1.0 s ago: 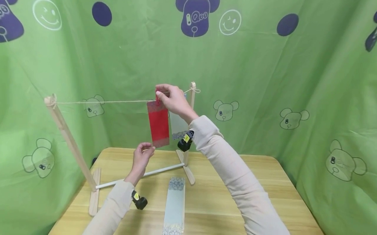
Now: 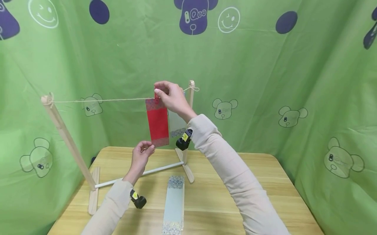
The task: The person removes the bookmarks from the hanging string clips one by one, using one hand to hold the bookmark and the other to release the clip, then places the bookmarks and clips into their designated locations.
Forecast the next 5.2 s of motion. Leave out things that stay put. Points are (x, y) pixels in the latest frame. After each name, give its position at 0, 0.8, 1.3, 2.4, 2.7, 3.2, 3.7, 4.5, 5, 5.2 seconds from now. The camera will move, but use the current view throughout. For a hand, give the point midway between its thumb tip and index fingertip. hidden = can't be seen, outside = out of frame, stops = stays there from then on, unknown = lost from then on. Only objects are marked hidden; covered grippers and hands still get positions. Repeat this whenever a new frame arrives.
red bookmark: (157, 123) (157, 122) (157, 122) (156, 122) (156, 122) (157, 123) (157, 124) (158, 126) (160, 130) (162, 132)
red clothespin: (156, 97) (157, 94) (157, 90) (165, 87) (168, 89) (172, 92) (181, 94) (192, 100) (199, 106) (202, 109)
left hand: (163, 145) (161, 144) (160, 144) (160, 146) (160, 147) (161, 148) (161, 150) (162, 153) (163, 157) (164, 159)
right hand: (165, 89) (165, 86) (166, 82) (175, 82) (178, 83) (182, 85) (191, 87) (203, 93) (210, 101) (212, 103)

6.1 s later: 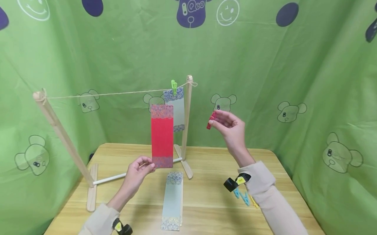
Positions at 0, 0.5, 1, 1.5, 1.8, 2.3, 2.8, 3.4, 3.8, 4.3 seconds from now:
red bookmark: (162, 137) (163, 142) (165, 148) (164, 153) (163, 154) (164, 161) (166, 169) (166, 177) (165, 181) (166, 188)
red clothespin: (211, 121) (220, 132) (224, 141) (227, 151) (231, 155) (238, 163) (238, 173) (237, 179) (233, 183) (230, 187)
left hand: (163, 164) (163, 169) (165, 174) (163, 178) (163, 180) (163, 186) (165, 194) (165, 201) (166, 204) (166, 209)
right hand: (221, 117) (229, 127) (233, 136) (236, 145) (240, 149) (247, 157) (247, 165) (244, 172) (241, 177) (238, 182)

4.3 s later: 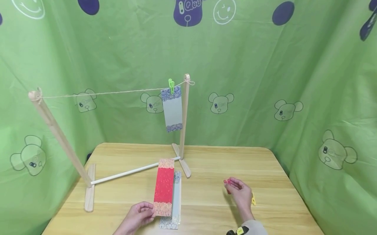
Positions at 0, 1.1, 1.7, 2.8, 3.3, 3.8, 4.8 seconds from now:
red clothespin: (227, 185) (222, 189) (222, 189) (220, 191) stops
left hand: (165, 208) (166, 207) (167, 207) (166, 206) (165, 200) (167, 194) (164, 177)
right hand: (236, 180) (231, 186) (231, 187) (231, 184) (230, 179) (229, 173) (226, 161)

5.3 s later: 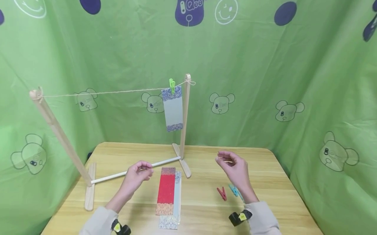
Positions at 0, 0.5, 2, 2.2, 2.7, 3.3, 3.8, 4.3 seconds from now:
left hand: (162, 168) (163, 160) (163, 137) (164, 134) (165, 129) (168, 127) stops
right hand: (226, 155) (226, 147) (218, 113) (214, 108) (208, 99) (201, 92) (196, 89) (190, 85)

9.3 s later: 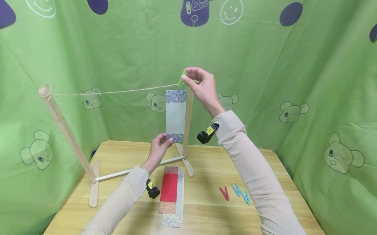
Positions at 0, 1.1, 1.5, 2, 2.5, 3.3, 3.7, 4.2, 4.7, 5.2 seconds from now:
pale bookmark with blue patterned ends: (176, 117) (176, 122) (175, 126) (173, 130) (170, 131) (165, 147) (164, 152) (163, 162) (163, 172) (164, 180)
green clothespin: (182, 79) (200, 88) (211, 93) (219, 105) (229, 114) (241, 136) (243, 145) (241, 157) (241, 167) (237, 179)
left hand: (182, 138) (182, 146) (180, 149) (178, 154) (175, 156) (170, 169) (169, 174) (168, 183) (167, 192) (167, 198)
right hand: (193, 75) (213, 83) (224, 89) (232, 101) (241, 110) (251, 130) (252, 140) (251, 152) (250, 163) (246, 176)

